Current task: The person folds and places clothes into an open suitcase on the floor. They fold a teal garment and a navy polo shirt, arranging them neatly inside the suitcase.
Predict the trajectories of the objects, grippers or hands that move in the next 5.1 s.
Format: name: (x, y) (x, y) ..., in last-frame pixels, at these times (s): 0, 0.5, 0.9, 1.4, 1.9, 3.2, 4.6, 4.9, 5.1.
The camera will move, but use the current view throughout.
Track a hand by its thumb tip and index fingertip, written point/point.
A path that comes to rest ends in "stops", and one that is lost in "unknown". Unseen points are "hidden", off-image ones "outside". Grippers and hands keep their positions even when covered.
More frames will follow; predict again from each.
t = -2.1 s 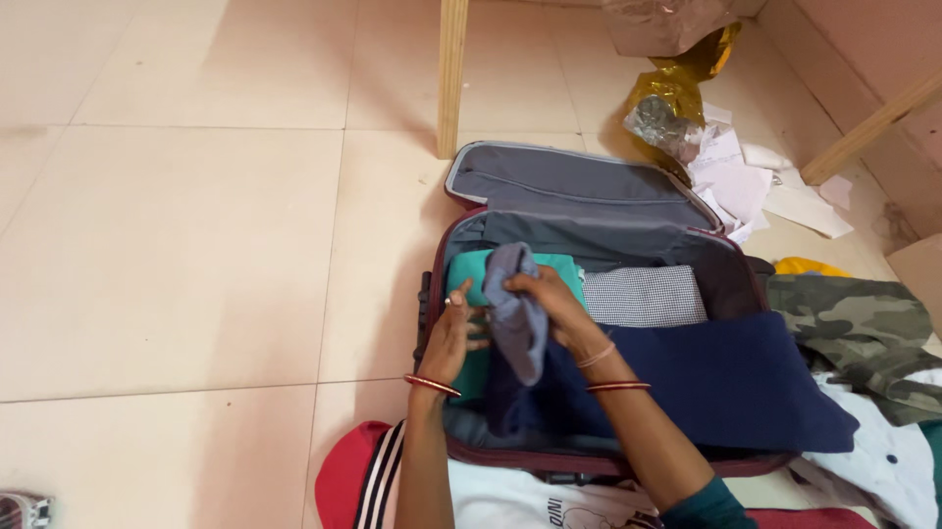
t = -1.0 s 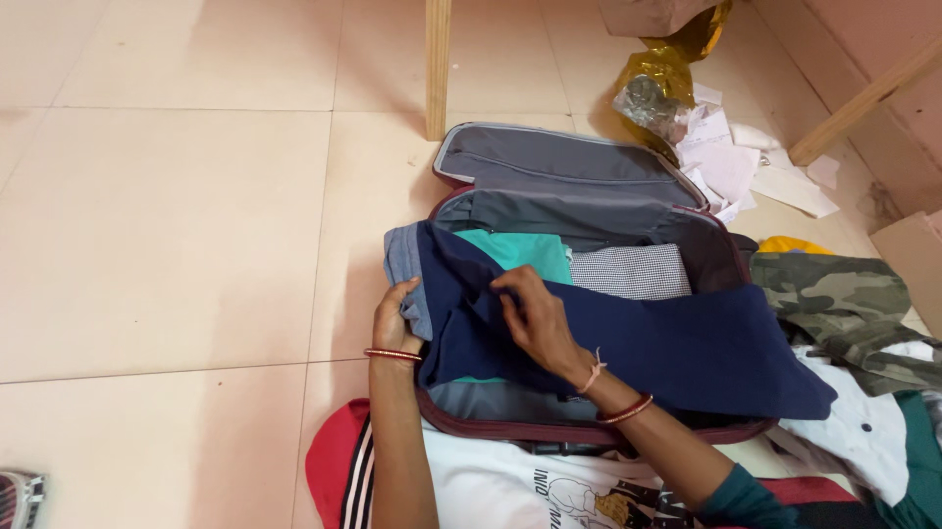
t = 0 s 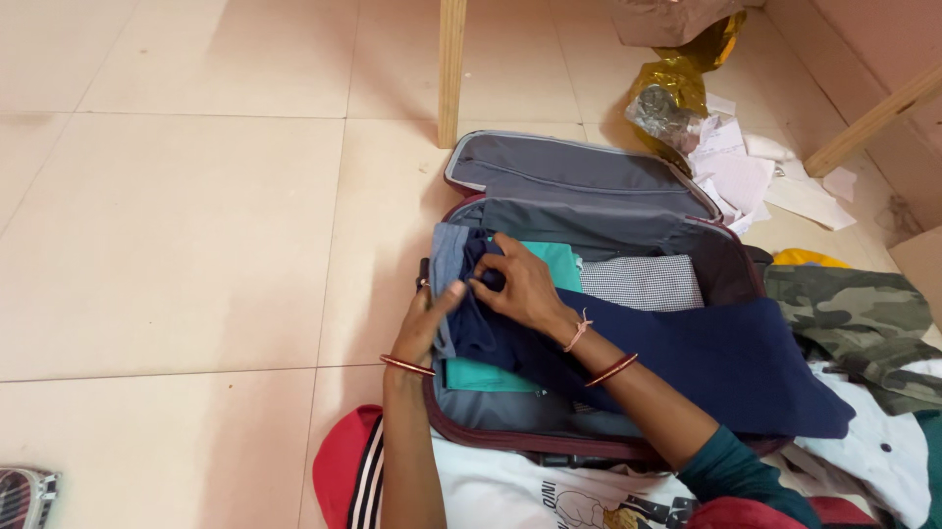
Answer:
navy polo shirt with grey-blue collar: (630, 350) (624, 353) (628, 349) (617, 347) (621, 344) (619, 354) (633, 349) (610, 333) (607, 328)
left hand: (460, 292)/(458, 269) (444, 286)/(442, 274) (476, 305)/(460, 289) (452, 293)/(440, 283) (444, 294)/(439, 287) (449, 297)/(418, 262) (444, 297)/(414, 263) (445, 312)/(408, 260) (445, 308)/(393, 260)
right hand: (475, 286)/(486, 274) (538, 322)/(538, 319) (490, 290)/(496, 275) (524, 261)/(544, 207) (474, 312)/(477, 291) (528, 373)/(522, 332) (808, 316)/(829, 308) (772, 279)/(805, 282) (767, 279)/(793, 292)

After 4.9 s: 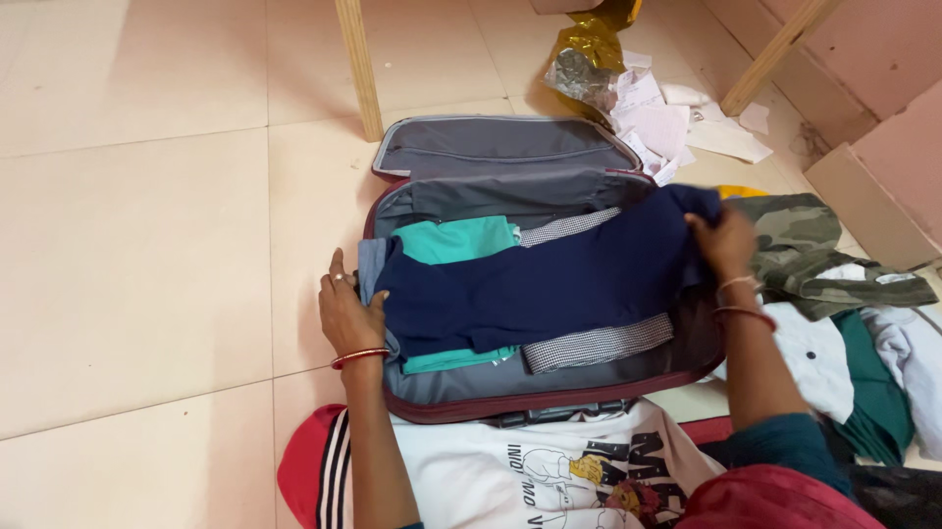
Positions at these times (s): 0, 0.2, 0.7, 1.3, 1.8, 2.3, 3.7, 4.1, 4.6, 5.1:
navy polo shirt with grey-blue collar: (548, 288) (545, 284) (548, 286) (542, 284) (505, 296) (493, 300) (495, 299) (499, 298) (510, 287) (530, 285)
left hand: (384, 295)/(335, 250) (382, 291)/(319, 252) (512, 356)/(491, 292) (545, 313)/(545, 277) (522, 264)/(498, 263) (515, 251)/(515, 259) (534, 291)/(519, 261) (519, 285)/(500, 256) (524, 277)/(499, 249) (517, 263)/(508, 245)
right hand: (690, 213)/(719, 211) (687, 214)/(712, 222) (685, 215)/(714, 216) (675, 220)/(714, 191) (586, 245)/(596, 228) (550, 267)/(564, 258) (594, 269)/(608, 262) (582, 274)/(605, 288) (605, 263)/(607, 255) (646, 246)/(661, 236)

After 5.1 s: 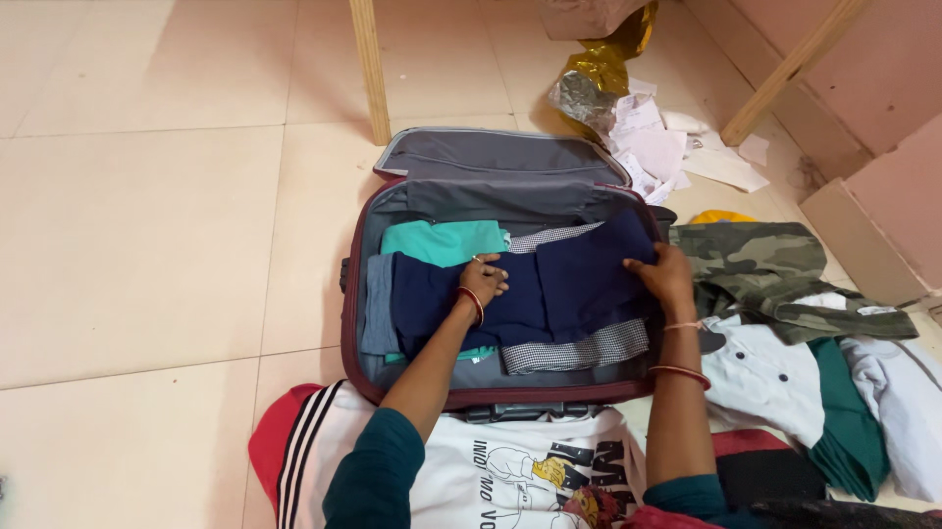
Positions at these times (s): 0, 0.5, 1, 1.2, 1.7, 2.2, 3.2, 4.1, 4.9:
navy polo shirt with grey-blue collar: (515, 294) (475, 302) (470, 312) (469, 307) (447, 310) (444, 314) (450, 308) (464, 193) (502, 295)
left hand: (504, 272)/(498, 256) (462, 235)/(465, 250) (473, 302)/(449, 289) (462, 287)/(447, 270) (396, 309)/(384, 292) (395, 291)/(383, 291) (391, 296)/(374, 273) (402, 304)/(388, 263) (457, 275)/(445, 293)
right hand: (628, 263)/(644, 255) (537, 263)/(549, 256) (565, 293)/(573, 287) (561, 297)/(576, 290) (563, 291)/(572, 287) (497, 340)/(507, 299) (495, 301)/(507, 297) (509, 239)/(505, 203) (546, 264)/(547, 261)

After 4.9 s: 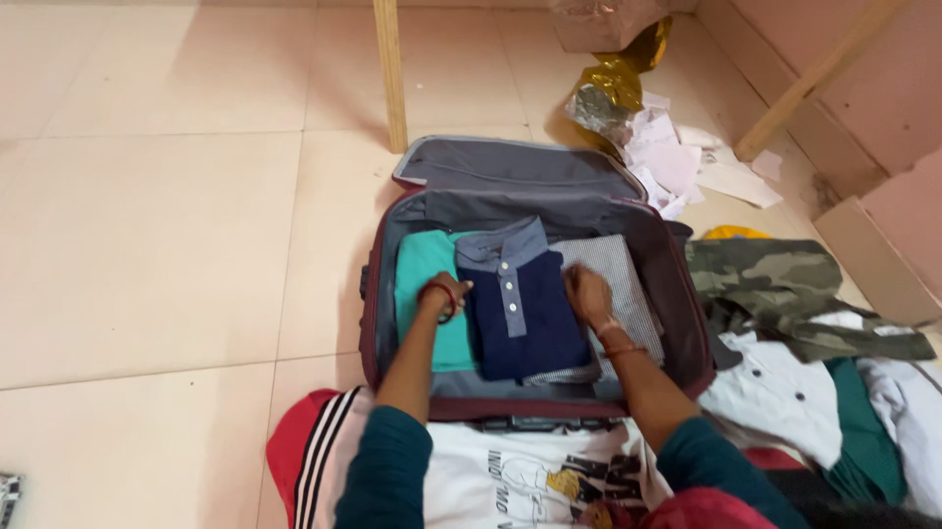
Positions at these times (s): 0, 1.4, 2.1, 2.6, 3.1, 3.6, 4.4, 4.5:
left hand: (475, 284)/(462, 302) (478, 279)/(454, 278) (475, 304)/(460, 298) (471, 318)/(466, 315) (472, 332)/(469, 332) (479, 319)/(476, 320) (486, 329)/(468, 305) (485, 331)/(467, 305)
right hand: (565, 276)/(566, 272) (555, 260)/(554, 257) (555, 268)/(555, 274) (550, 290)/(564, 305) (551, 305)/(570, 325) (555, 334)/(566, 331) stops

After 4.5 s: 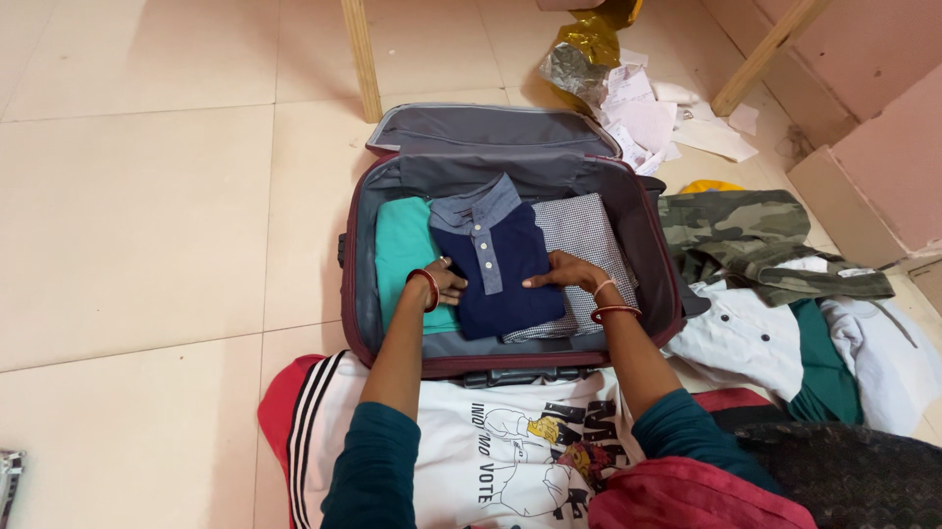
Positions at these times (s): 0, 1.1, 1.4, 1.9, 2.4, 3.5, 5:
left hand: (464, 284)/(446, 260) (461, 298)/(443, 269) (459, 309)/(444, 268) (451, 299)/(442, 284) (453, 296)/(442, 281) (459, 271)/(433, 267) (446, 223)/(427, 229)
right hand: (526, 287)/(542, 281) (537, 299)/(551, 293) (539, 301)/(557, 295) (540, 301)/(561, 291) (532, 272)/(557, 274) (542, 266)/(561, 271) (525, 205)/(530, 215)

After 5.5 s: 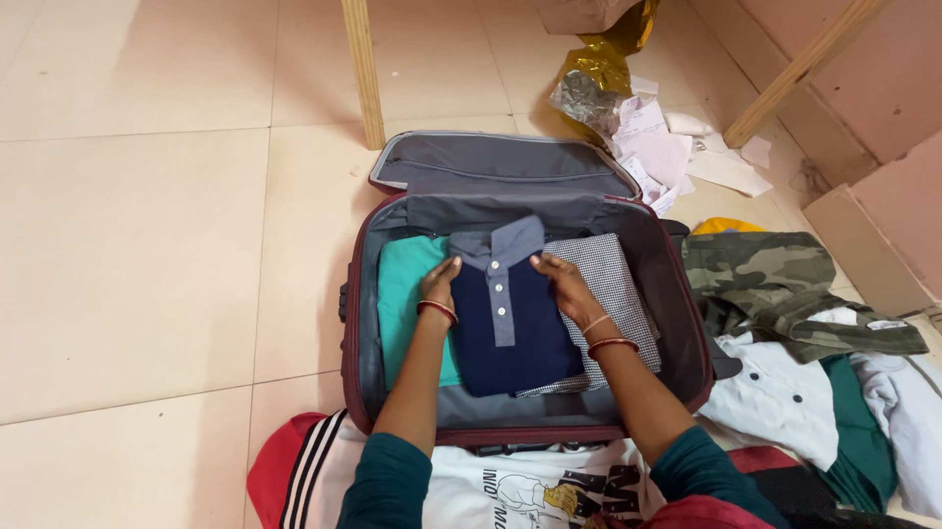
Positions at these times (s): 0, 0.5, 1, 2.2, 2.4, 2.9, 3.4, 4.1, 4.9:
navy polo shirt with grey-blue collar: (509, 312) (510, 314) (510, 312) (513, 312) (514, 310) (445, 346) (459, 343) (460, 373) (457, 366)
left hand: (460, 262)/(454, 260) (469, 279)/(449, 274) (464, 294)/(444, 292) (484, 293)/(453, 297) (482, 282)/(447, 284) (420, 320)/(384, 294) (454, 398)/(430, 399) (417, 371)/(396, 305) (415, 287)/(393, 280)
right hand: (531, 264)/(530, 264) (529, 273)/(532, 280) (541, 271)/(564, 286) (535, 288)/(547, 305) (540, 284)/(552, 300) (478, 335)/(499, 326) (498, 322)/(482, 305) (499, 331)/(516, 314) (499, 355)/(494, 349)

